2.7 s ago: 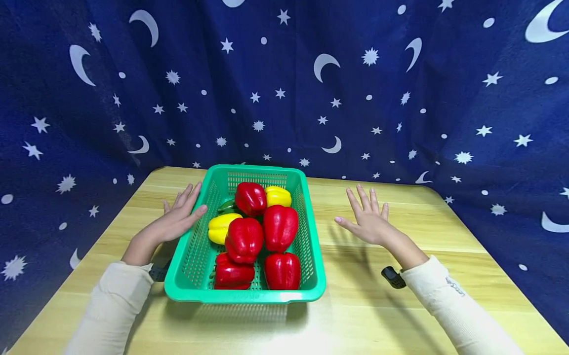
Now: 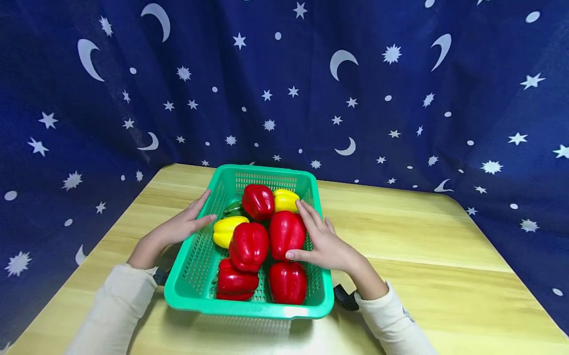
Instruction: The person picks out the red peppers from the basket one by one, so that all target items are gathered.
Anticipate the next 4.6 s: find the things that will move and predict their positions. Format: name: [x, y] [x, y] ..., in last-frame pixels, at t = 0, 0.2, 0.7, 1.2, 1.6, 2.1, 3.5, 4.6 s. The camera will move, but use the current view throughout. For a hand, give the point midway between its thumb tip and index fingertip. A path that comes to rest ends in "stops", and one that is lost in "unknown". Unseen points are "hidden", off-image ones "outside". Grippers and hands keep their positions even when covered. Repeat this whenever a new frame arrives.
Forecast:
red bell pepper: [287, 234] [287, 234] [287, 234] [287, 234] [287, 235] [289, 234] [307, 220] [335, 203]
right hand: [297, 229] [296, 229] [294, 234] [294, 235] [293, 236] [295, 237] [315, 223] [345, 205]

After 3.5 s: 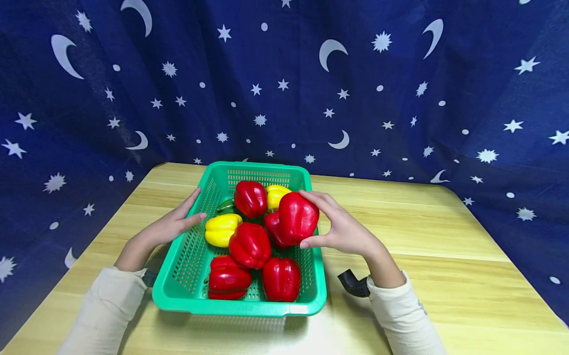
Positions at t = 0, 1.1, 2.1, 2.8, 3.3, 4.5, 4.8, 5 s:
red bell pepper: [298, 217] [327, 198] [338, 198] [337, 204] [335, 210] stops
right hand: [305, 220] [337, 200] [346, 200] [345, 205] [342, 211] [345, 213] [347, 210] [347, 208]

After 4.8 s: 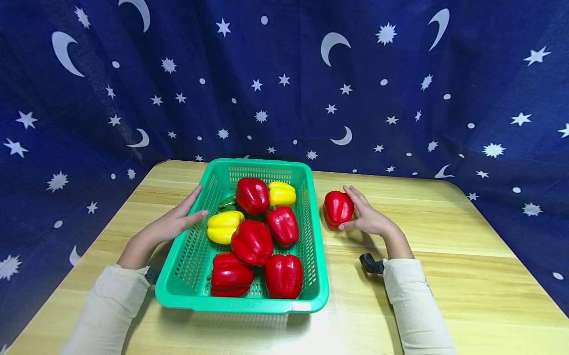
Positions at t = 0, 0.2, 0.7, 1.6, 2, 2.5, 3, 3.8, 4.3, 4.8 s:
red bell pepper: [252, 243] [252, 243] [252, 243] [252, 243] [252, 243] [252, 243] [253, 242] [261, 230] [284, 213] [318, 201]
right hand: [350, 207] [349, 205] [345, 202] [287, 202] [265, 230] [255, 244] [254, 243] [263, 231] [291, 211] [328, 200]

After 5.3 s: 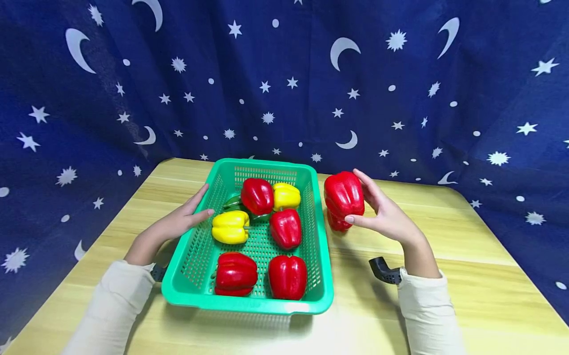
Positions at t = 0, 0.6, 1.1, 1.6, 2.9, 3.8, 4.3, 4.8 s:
red bell pepper: [344, 195] [369, 190] [383, 195] [385, 200] [381, 214] [381, 216] stops
right hand: [358, 194] [384, 190] [398, 194] [400, 200] [395, 213] [394, 215] [395, 211] [392, 200]

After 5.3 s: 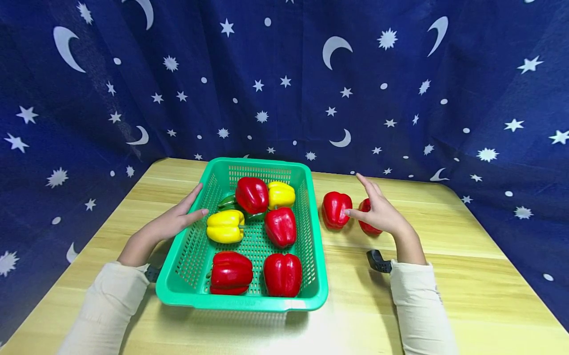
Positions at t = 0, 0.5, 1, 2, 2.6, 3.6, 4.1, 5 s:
red bell pepper: [280, 227] [280, 227] [280, 227] [280, 227] [280, 226] [277, 222] [279, 213] [299, 196]
right hand: [359, 193] [325, 196] [299, 205] [284, 226] [285, 228] [282, 223] [286, 215] [312, 197]

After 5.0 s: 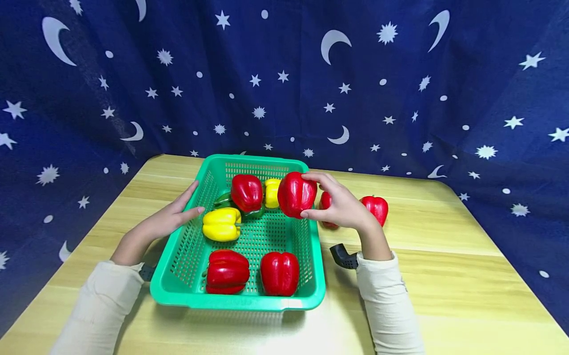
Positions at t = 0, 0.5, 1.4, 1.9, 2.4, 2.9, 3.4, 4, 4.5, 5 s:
red bell pepper: [297, 194] [312, 192] [360, 195] [390, 197] [414, 204] [414, 212] [411, 216] [410, 218] stops
right hand: [309, 196] [325, 195] [373, 199] [403, 202] [428, 209] [427, 214] [425, 218] [423, 220] stops

